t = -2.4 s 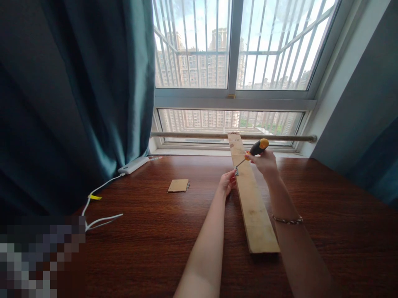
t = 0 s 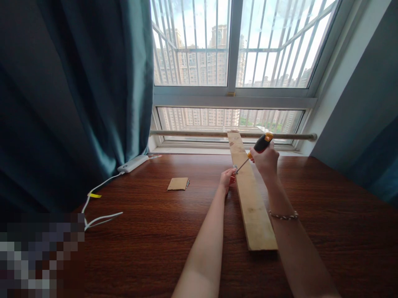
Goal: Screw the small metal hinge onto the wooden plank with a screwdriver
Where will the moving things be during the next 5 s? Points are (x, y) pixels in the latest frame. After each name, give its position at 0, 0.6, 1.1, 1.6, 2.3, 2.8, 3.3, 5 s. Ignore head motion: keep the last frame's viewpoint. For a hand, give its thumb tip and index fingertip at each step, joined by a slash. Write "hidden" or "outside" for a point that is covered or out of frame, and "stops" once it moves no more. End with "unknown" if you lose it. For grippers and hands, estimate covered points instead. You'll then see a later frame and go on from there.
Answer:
black and yellow screwdriver: (257, 150) (252, 149) (253, 150) (257, 149) (261, 168) (259, 174) hidden hidden
right hand: (252, 147)/(262, 143) (243, 150)/(255, 147) (246, 154)/(252, 149) (252, 145)/(263, 145) (262, 172)/(263, 171) (259, 179)/(261, 177) (238, 166)/(239, 164) (236, 172)/(237, 172)

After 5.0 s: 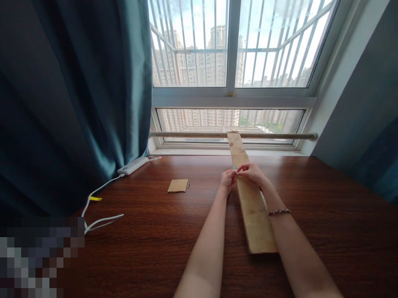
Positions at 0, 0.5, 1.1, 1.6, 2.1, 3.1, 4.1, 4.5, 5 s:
small metal hinge: (235, 170) (234, 171) (227, 170) (176, 184) stops
small screw: (237, 171) (244, 164) hidden hidden hidden hidden (217, 205) (215, 209) (219, 205)
left hand: (237, 171)/(237, 173) (236, 169)/(235, 174) (230, 171)/(228, 175) (179, 185)/(178, 187) (179, 186)/(177, 189) (177, 184)/(174, 183) (216, 203)/(215, 199) (212, 203)/(212, 204) (214, 205)/(213, 205)
right hand: (236, 173)/(237, 173) (243, 162)/(246, 163) (245, 165)/(244, 165) (245, 166)/(245, 166) (245, 166)/(244, 166) (244, 167)/(244, 167) (221, 189)/(218, 196) (222, 194)/(216, 196) (226, 190)/(219, 195)

